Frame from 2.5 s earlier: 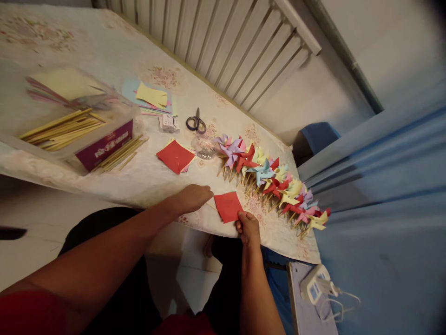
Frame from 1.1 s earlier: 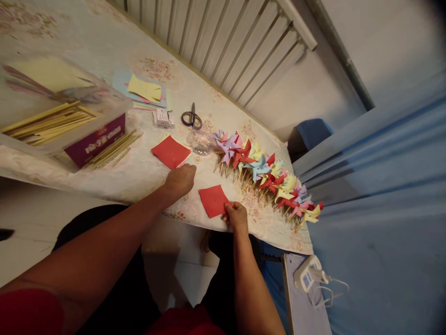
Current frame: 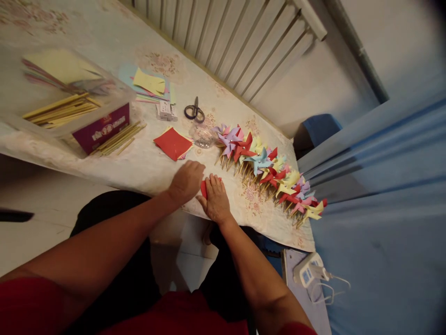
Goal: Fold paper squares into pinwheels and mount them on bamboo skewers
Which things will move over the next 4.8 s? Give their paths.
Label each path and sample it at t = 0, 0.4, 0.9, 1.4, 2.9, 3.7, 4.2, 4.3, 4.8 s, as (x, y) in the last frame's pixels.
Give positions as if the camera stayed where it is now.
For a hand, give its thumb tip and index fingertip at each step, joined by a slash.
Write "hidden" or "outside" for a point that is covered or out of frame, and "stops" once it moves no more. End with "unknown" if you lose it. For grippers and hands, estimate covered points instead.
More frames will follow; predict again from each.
left hand: (203, 175)/(205, 173) (210, 201)/(214, 185) (206, 204)/(209, 189) (204, 204)/(208, 189) (217, 195)/(222, 186) stops
right hand: (199, 196)/(206, 179) (202, 195)/(206, 178) (204, 199)/(209, 183) (210, 193)/(212, 180) (207, 202)/(215, 186) (212, 219)/(220, 201) (206, 212)/(215, 192) (206, 211)/(216, 192) (208, 214)/(218, 195)

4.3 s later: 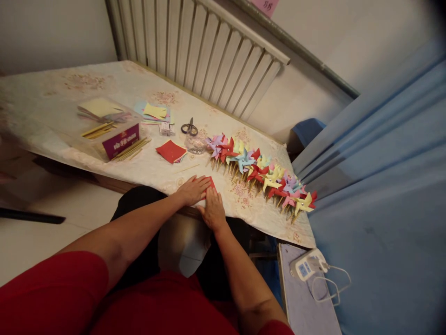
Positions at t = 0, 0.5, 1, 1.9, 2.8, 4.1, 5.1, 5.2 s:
right hand: (199, 206)/(207, 189) (201, 208)/(209, 192) (203, 211)/(209, 195) (205, 212)/(209, 197) (207, 212)/(210, 197) (199, 192)/(201, 182) (203, 188)/(205, 179) (205, 185)/(206, 177)

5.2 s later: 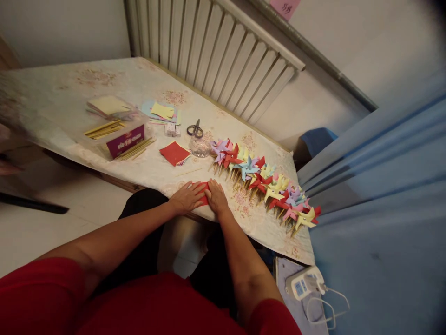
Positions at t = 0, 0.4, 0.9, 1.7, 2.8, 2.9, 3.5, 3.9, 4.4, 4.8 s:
red paper square: (204, 194) (204, 194) (204, 194) hidden (198, 215) (199, 214) (200, 207) stops
left hand: (202, 202)/(207, 194) (195, 188)/(197, 179) (188, 183)/(192, 184) (189, 201)/(192, 210) (200, 214)/(204, 210) (199, 213)/(203, 208) (198, 208)/(202, 200) (200, 209)/(204, 198) (198, 206)/(204, 194) (197, 203)/(205, 196)
right hand: (206, 190)/(207, 182) (225, 200)/(225, 195) unknown

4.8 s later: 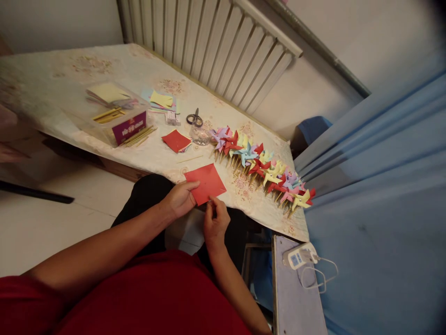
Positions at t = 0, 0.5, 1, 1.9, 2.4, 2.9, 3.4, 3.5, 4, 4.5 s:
red paper square: (205, 184) (204, 185) (205, 184) (207, 185) (208, 187) (208, 189) (207, 188) (207, 188) (210, 195) (210, 200)
left hand: (202, 182)/(208, 176) (202, 182)/(208, 177) (202, 183)/(208, 178) (207, 189)/(210, 183) (208, 192)/(211, 186) (209, 194)/(209, 190) (209, 193)/(210, 189) (210, 194)/(211, 190) (208, 202)/(209, 197) (206, 206)/(208, 201)
right hand: (212, 205)/(210, 198) (226, 194)/(224, 194) (208, 205)/(203, 197) (213, 195)/(210, 198) (213, 193)/(211, 196) (212, 194)/(210, 197) (218, 194)/(217, 197) (226, 192)/(226, 195) (210, 193)/(210, 191) (206, 197)/(209, 192)

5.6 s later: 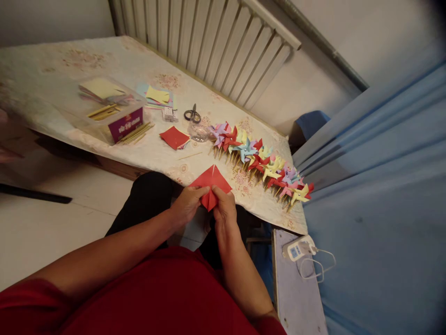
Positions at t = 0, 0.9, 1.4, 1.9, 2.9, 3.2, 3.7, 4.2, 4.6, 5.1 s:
right hand: (213, 185)/(215, 181) (215, 204)/(210, 197) (214, 197)/(210, 199) (213, 194)/(212, 199) (213, 194)/(212, 200) (213, 193)/(212, 200) (213, 194)/(212, 201) (212, 194)/(212, 201) (213, 193)/(213, 198) (221, 189)/(219, 191)

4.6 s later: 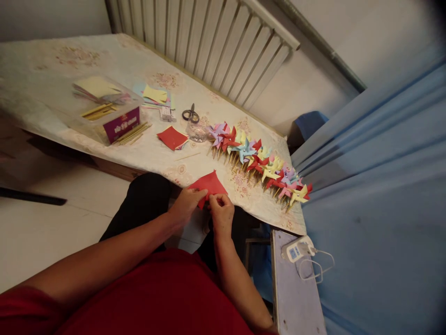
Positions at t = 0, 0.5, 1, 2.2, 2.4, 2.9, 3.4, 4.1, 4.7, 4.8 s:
red paper square: (208, 188) (212, 193) (213, 198) (212, 188) (212, 188) (210, 186) (211, 190) stops
left hand: (210, 192)/(206, 197) (212, 194)/(210, 196) (211, 200)/(205, 200) (213, 189)/(212, 191) (213, 189)/(211, 192) (210, 185)/(209, 185) (212, 189)/(208, 195) (213, 193)/(209, 198) stops
right hand: (212, 195)/(212, 200) (220, 191)/(218, 193) (210, 198)/(210, 192) (213, 187)/(214, 183) (212, 188)/(214, 183) (221, 204)/(221, 198) (213, 203)/(210, 200) (215, 195)/(214, 201) stops

